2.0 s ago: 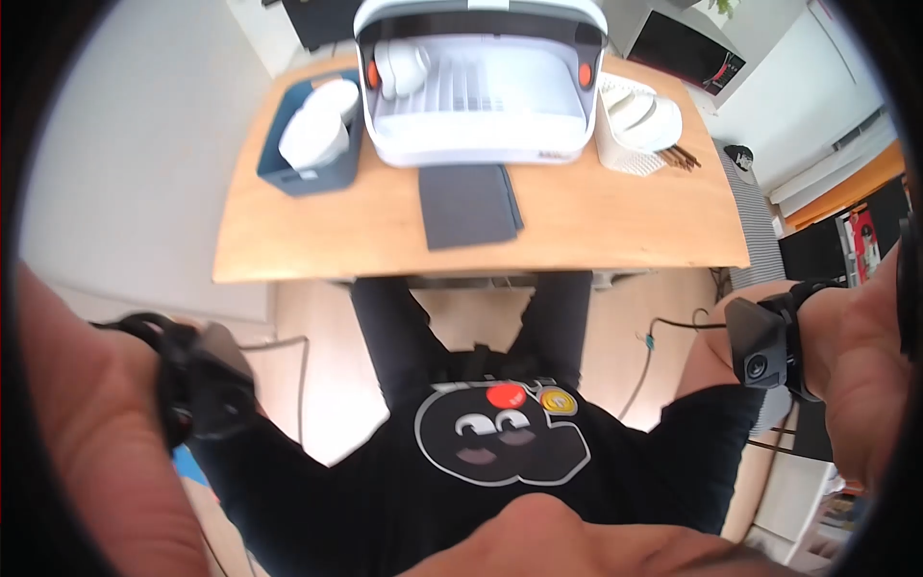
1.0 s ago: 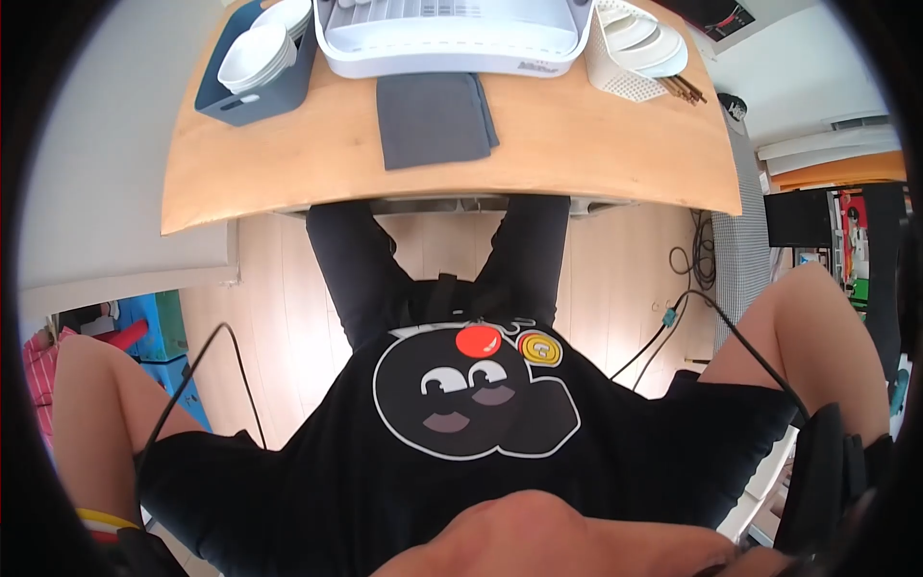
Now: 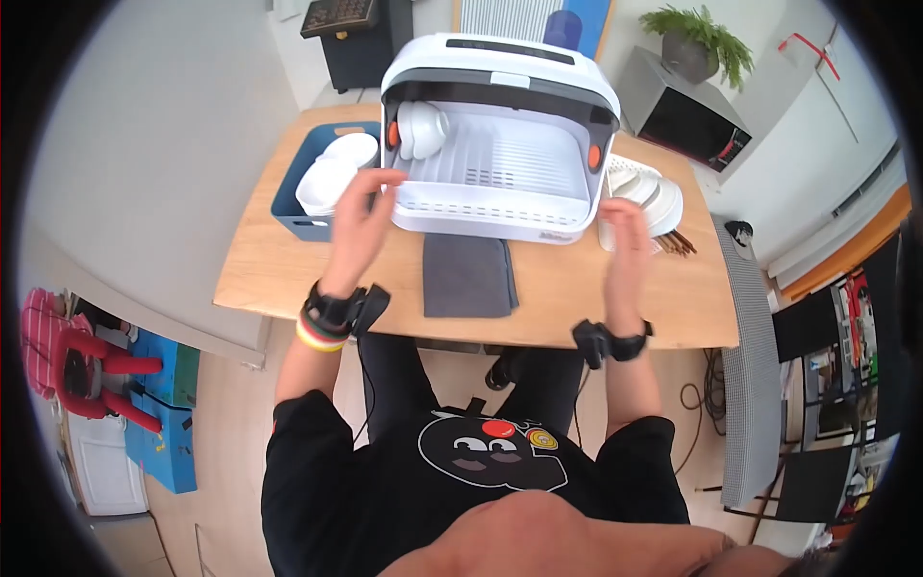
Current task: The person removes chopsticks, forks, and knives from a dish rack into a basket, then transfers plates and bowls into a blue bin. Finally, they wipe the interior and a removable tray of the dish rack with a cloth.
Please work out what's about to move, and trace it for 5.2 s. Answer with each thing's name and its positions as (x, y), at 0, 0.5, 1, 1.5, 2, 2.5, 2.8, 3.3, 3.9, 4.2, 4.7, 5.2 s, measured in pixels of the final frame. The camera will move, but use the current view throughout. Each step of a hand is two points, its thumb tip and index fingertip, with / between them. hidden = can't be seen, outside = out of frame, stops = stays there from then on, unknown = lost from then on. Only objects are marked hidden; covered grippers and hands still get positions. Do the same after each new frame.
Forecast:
white bowl: (428, 130) (428, 130) (430, 121) (438, 123) (428, 160) (309, 126) (338, 138) (345, 145) (355, 145) stops
left hand: (390, 189)/(401, 180) (436, 155)/(458, 140) (434, 150)/(442, 146) (436, 150)/(449, 142) (421, 205)/(433, 161) (278, 116)/(284, 124) (318, 118)/(318, 132) (322, 132)/(319, 144) (326, 148)/(324, 151) (333, 130)/(330, 131) (436, 153)/(447, 143) (432, 150)/(437, 139)
right hand: (617, 214)/(604, 207) (525, 216)/(519, 212) (533, 214)/(527, 210) stops

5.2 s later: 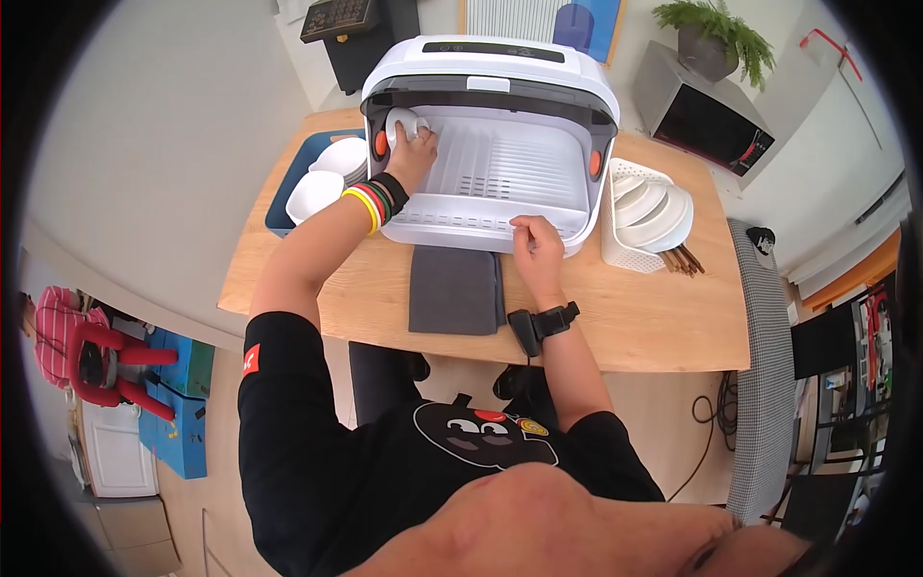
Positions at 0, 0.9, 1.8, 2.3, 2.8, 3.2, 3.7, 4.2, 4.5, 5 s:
white bowl: (405, 127) (438, 159) (316, 139) (336, 151) stops
left hand: (423, 158)/(429, 145) (422, 196)/(457, 164) (288, 122)/(296, 131) (314, 131)/(317, 148) (306, 157)/(309, 151) (319, 151)/(320, 153) (345, 166)/(358, 157) (382, 232)/(382, 229) (382, 245)/(386, 245) (398, 267)/(401, 266)

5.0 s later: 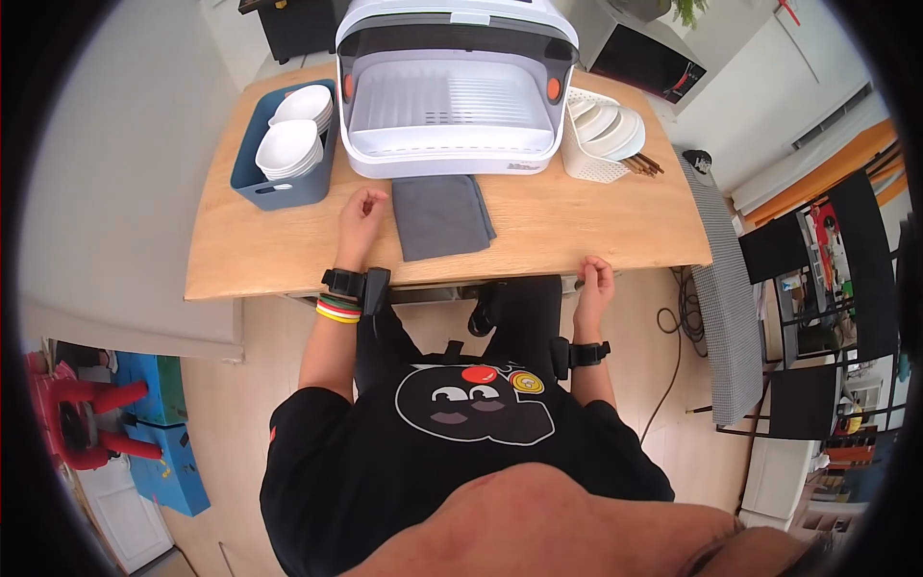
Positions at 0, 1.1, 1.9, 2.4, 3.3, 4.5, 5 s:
gray cloth: (441, 216) (441, 216) (441, 216) (438, 215) (437, 208) (520, 200) (554, 127)
left hand: (381, 201)/(384, 199) (351, 181)/(353, 177) (373, 186)/(377, 183) stops
right hand: (590, 260)/(587, 257) (572, 217)/(569, 213) (479, 230)/(483, 199) (424, 260)/(422, 212) (451, 232)/(434, 209) (553, 200)/(538, 192) (558, 154)/(570, 143)

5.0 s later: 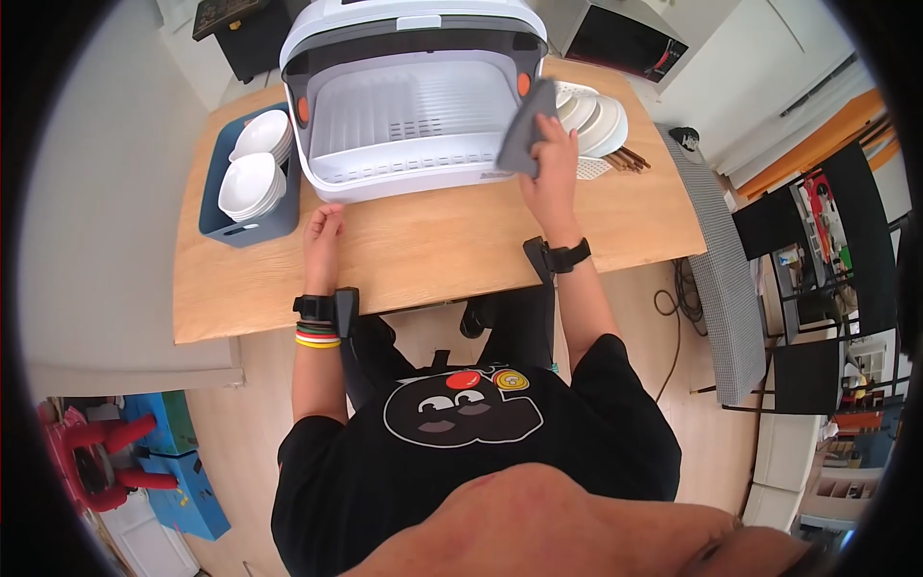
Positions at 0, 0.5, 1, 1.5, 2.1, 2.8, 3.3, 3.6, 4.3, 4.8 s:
gray cloth: (526, 130) (511, 147) (498, 159) (452, 164) (377, 178) (343, 173) (331, 146) (329, 116) (332, 94) (334, 135)
left hand: (337, 214)/(341, 209) (337, 214)/(341, 210) (336, 216)/(315, 189) (337, 215)/(316, 188) (333, 219)/(313, 189) (306, 217)/(310, 191) (308, 214)/(314, 191) (306, 210)/(315, 191) (306, 211)/(313, 191) (312, 215)/(313, 192)
right hand: (531, 162)/(543, 151) (509, 185)/(513, 171) (496, 200)/(496, 182) (453, 203)/(424, 167) (379, 207)/(340, 193) (336, 205)/(307, 191) (311, 171)/(294, 160) (302, 142)/(290, 131) (294, 116)/(286, 104) (304, 166)/(299, 158)

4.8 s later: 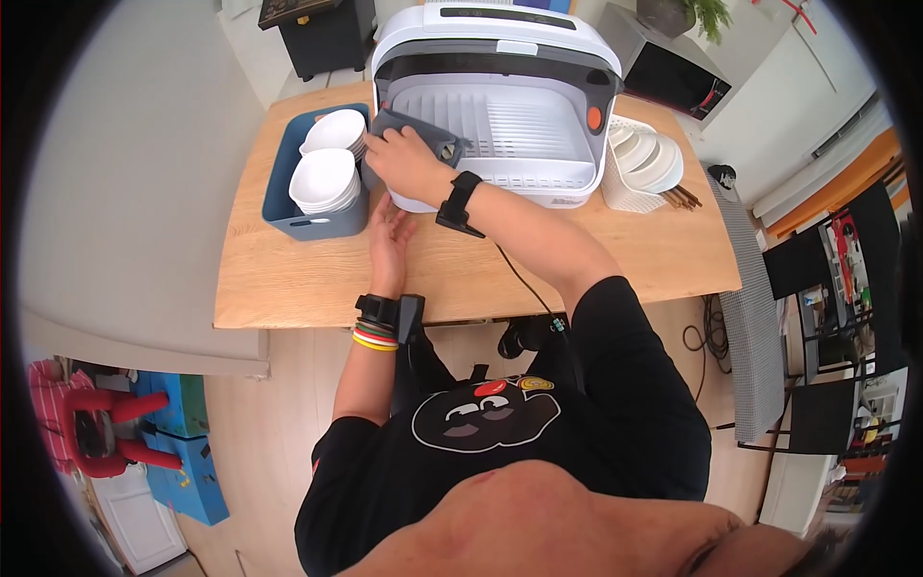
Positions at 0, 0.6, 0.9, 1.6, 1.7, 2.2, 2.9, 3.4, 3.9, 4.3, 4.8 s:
gray cloth: (417, 143) (428, 182) (471, 187) (562, 195) (568, 197) (589, 195) (612, 133) (633, 103) (617, 60) (592, 52) (543, 46)
right hand: (385, 168)/(380, 160) (411, 227)/(407, 215) (459, 236)/(451, 225) (555, 235)/(533, 215) (563, 238)/(539, 213) (575, 232)/(577, 189) (600, 142)/(613, 124) (642, 92)/(638, 86) (614, 66)/(617, 52) (571, 45)/(576, 37) (506, 37)/(513, 28)

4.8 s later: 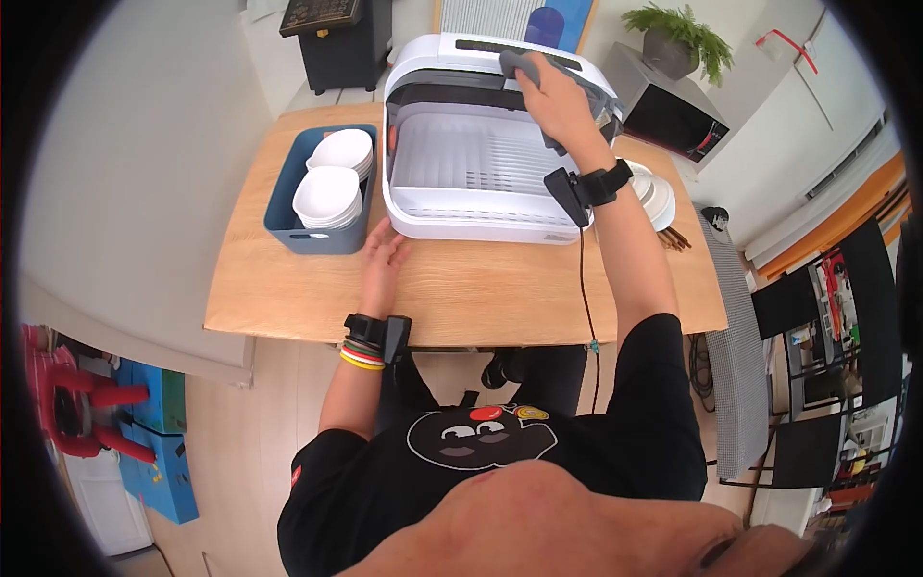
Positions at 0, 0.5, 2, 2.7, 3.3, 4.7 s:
gray cloth: (549, 87) (509, 83) (408, 59) (419, 48) (432, 57) (565, 61)
right hand: (515, 76)/(523, 66) (460, 102)/(455, 74) (371, 116)/(374, 100) (369, 59)/(379, 51) (406, 51)/(415, 43) (555, 43)/(551, 41)

